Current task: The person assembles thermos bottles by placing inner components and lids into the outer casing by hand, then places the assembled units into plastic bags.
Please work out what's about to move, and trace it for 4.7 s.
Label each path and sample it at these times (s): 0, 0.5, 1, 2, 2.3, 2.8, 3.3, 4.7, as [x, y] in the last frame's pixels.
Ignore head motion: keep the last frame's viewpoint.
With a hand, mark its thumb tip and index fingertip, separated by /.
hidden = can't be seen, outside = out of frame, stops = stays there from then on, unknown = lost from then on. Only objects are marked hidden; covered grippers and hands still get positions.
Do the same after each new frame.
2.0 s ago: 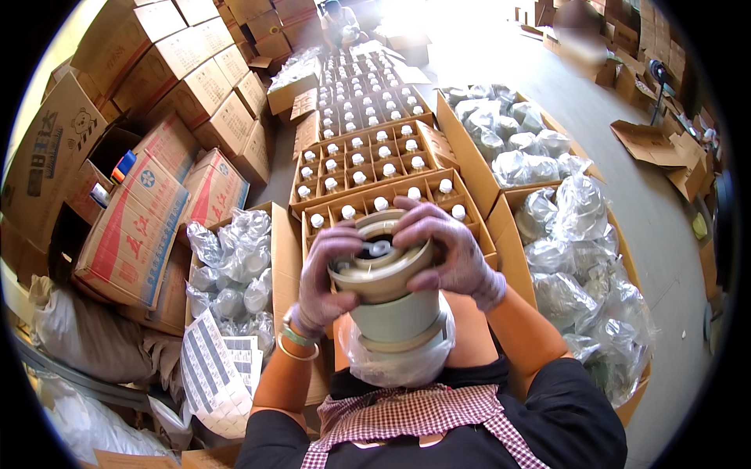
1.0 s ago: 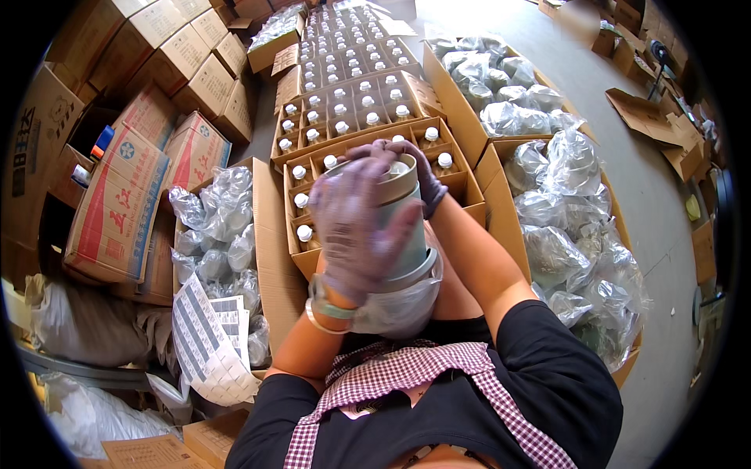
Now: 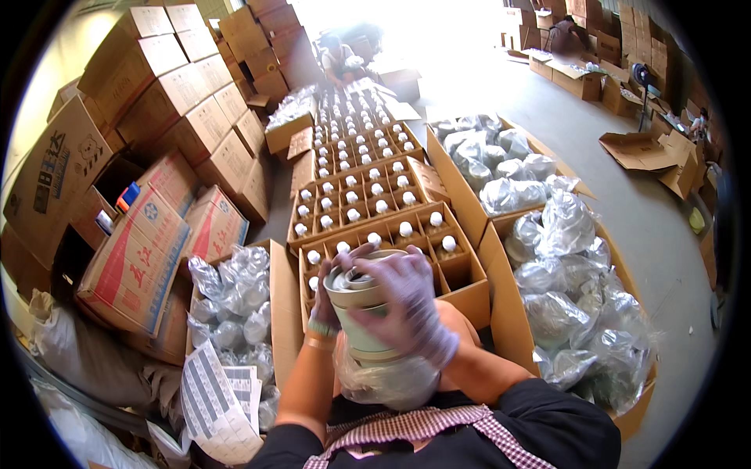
mint green thermos casing: [375, 340] [378, 329] [396, 339] [409, 380] [382, 347] [365, 335] [389, 313] [420, 366]
beige thermos base cap: [361, 281] [366, 279] [382, 296] [376, 337] [351, 303] [350, 283] [382, 266] [423, 298]
clear plastic bag: [387, 381] [388, 372] [402, 378] [415, 400] [400, 383] [384, 379] [389, 362] [407, 398]
left hand: [326, 262]/[351, 267] [336, 255]/[360, 262] [380, 295]/[393, 279] [367, 326]/[380, 314] [372, 293]/[349, 287] [332, 256]/[348, 265] [341, 246]/[355, 268] [361, 358]/[369, 344]
right hand: [364, 297]/[365, 272] [375, 281]/[382, 273] [416, 309]/[409, 302] [404, 346]/[414, 336] [371, 286]/[381, 284] [356, 300]/[363, 278] [395, 273]/[408, 260] [474, 292]/[448, 266]

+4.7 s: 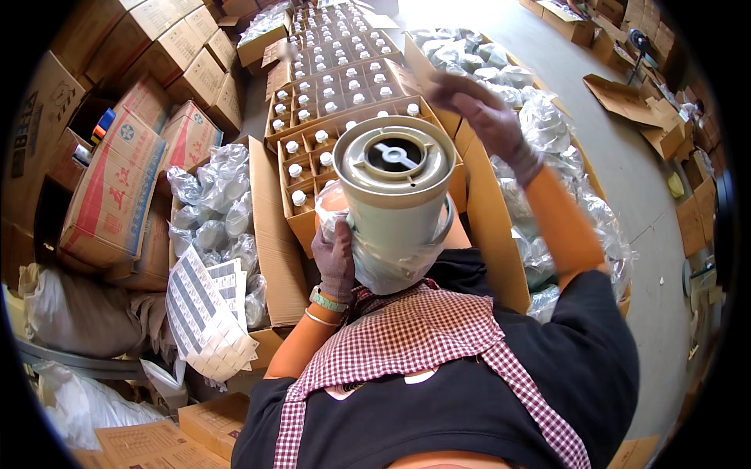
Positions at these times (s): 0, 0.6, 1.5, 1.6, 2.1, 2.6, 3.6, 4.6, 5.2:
mint green thermos casing: [397, 225] [397, 284] [304, 266] [310, 254] [632, 282] [575, 291] [574, 294] [574, 294] hidden
beige thermos base cap: [394, 158] [401, 256] [371, 208] [380, 206] [694, 331] hidden hidden hidden hidden
clear plastic bag: [387, 260] [398, 248] [317, 254] [323, 244] [628, 275] [587, 284] [577, 292] [577, 292] hidden
mint green thermos casing: hidden hidden hidden hidden hidden [593, 228] [602, 258] [642, 282] [376, 148]
beige thermos base cap: hidden hidden hidden hidden hidden hidden hidden [691, 290] [262, 102]
clear plastic bag: hidden hidden hidden hidden hidden [594, 227] [603, 249] [639, 273] [365, 140]
left hand: [338, 220]/[344, 210] [326, 249]/[335, 201] [268, 267]/[262, 249] [270, 254]/[264, 236] [467, 188]/[475, 185] [426, 181]/[436, 182] [326, 189]/[333, 191] [298, 192]/[310, 191] [387, 234]/[369, 164]
right hand: [445, 131]/[418, 113] [412, 215]/[418, 199] [373, 270]/[356, 257] [363, 276]/[352, 258] [628, 340]/[629, 331] [583, 313]/[581, 311] [597, 286]/[594, 262] [672, 267]/[686, 234] [486, 174]/[495, 108]

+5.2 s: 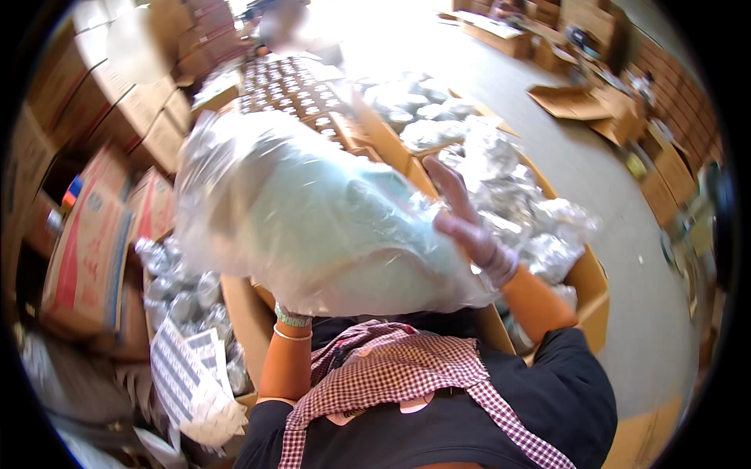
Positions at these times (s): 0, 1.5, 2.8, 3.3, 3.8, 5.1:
mint green thermos casing: [329, 217] [316, 245] [313, 232] stops
beige thermos base cap: [217, 188] [292, 196] [280, 203] [289, 198] [268, 197] [204, 187]
clear plastic bag: [317, 211] [373, 293] stops
left hand: [350, 297]/[323, 234] [235, 221]/[264, 179] [283, 212]/[274, 197] [264, 195]/[280, 192] [266, 192]/[271, 180] [208, 194]/[228, 171]
right hand: [433, 228]/[434, 162] [327, 205]/[306, 167] [275, 189]/[267, 196] [270, 195]/[260, 200] [269, 193]/[265, 183] [343, 205]/[344, 201]

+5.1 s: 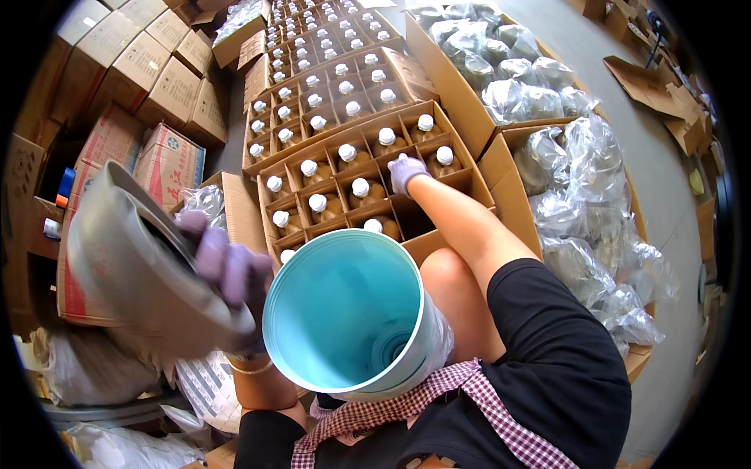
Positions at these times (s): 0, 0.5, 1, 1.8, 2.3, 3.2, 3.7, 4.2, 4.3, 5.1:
mint green thermos casing: [350, 314] [350, 314] [346, 330] [367, 313] [385, 302] [361, 316] [376, 317] [359, 325] [366, 327] [364, 305]
beige thermos base cap: [153, 264] [153, 318] [222, 369] [264, 361] [276, 280] [326, 252] [341, 258] [315, 257] [330, 262] [332, 241]
clear plastic bag: [432, 346] [432, 346] [389, 362] [400, 345] [395, 336] [378, 349] [389, 354] [380, 356] [387, 355] [379, 345]
silver glass thermos liner: [401, 171] [306, 78] [214, 320] [291, 326] [324, 289] hidden hidden hidden hidden hidden
left hand: [163, 270]/[188, 214] [171, 292]/[177, 230] [150, 314]/[153, 294] [243, 327]/[282, 295] [238, 292]/[255, 257] [294, 308]/[297, 255] [348, 303]/[321, 269] [232, 229]/[290, 238] [241, 246]/[297, 248] [262, 202]/[296, 232]
right hand: [391, 176]/[392, 168] [362, 44]/[379, 18] [374, 319]/[351, 166] [326, 309]/[308, 284] [346, 298]/[319, 276] [384, 273]/[351, 228] [398, 196]/[357, 229] [368, 243]/[343, 230] [376, 256]/[352, 252] [374, 229]/[358, 219]

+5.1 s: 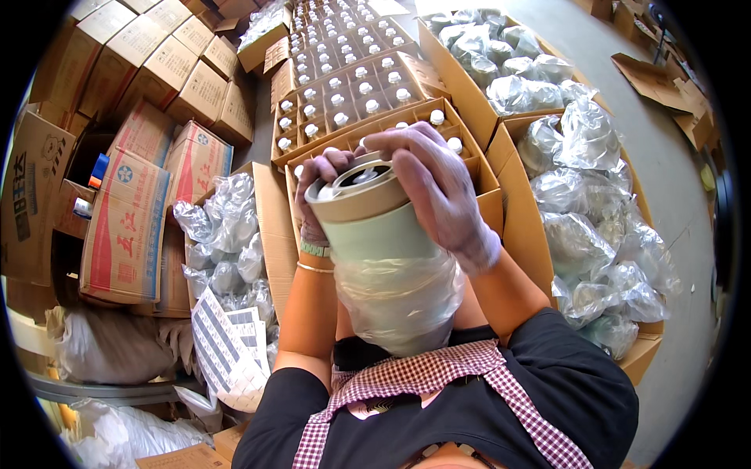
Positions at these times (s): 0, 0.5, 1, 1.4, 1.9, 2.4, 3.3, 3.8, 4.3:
mint green thermos casing: [385, 249] [403, 236] [370, 244] [371, 211] [395, 210] [381, 305] [362, 412] [364, 409] [347, 337]
beige thermos base cap: [361, 185] [387, 187] [350, 187] [348, 167] [393, 168] [417, 440] [348, 314] [311, 371] [407, 251]
clear plastic bag: [397, 305] [410, 286] [386, 291] [385, 247] [396, 246] [379, 332] [359, 418] [314, 417] [364, 323]
left hand: [306, 161]/[332, 185] [378, 192]/[369, 190] [329, 154]/[344, 143] [298, 138]/[326, 157] [331, 192]/[367, 180] [433, 302]/[443, 280] [322, 387]/[305, 376] [266, 360]/[252, 320] [275, 337]/[257, 324]
right hand: [393, 161]/[382, 161] [417, 146]/[417, 171] [360, 199]/[365, 154] [355, 186]/[356, 139] [465, 150]/[424, 158] [445, 417]/[415, 419] [433, 243]/[427, 240] [291, 398]/[245, 385] [403, 329]/[392, 322]

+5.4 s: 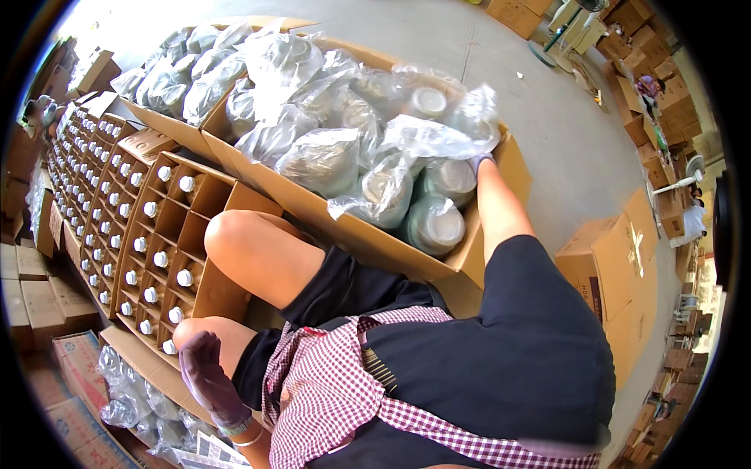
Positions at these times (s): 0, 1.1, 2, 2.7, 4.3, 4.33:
pink thermos casing: hidden [387, 93] [143, 333] [173, 334] [131, 363] [131, 363]
grey-beige thermos base cap: hidden hidden [73, 354] [129, 299] [79, 303] [85, 303]
clear plastic bag: hidden [386, 94] [131, 326] [234, 350] [191, 342] [191, 342]
left hand: [183, 354]/[199, 337] [166, 348]/[180, 337] [191, 342]/[184, 307] [247, 368]/[197, 359] [70, 347]/[59, 326] [74, 347]/[63, 326]
right hand: [457, 156]/[468, 150] [386, 135]/[388, 130] [203, 229]/[175, 167] [272, 335]/[230, 289] [90, 282]/[86, 282] [102, 299]/[93, 282]

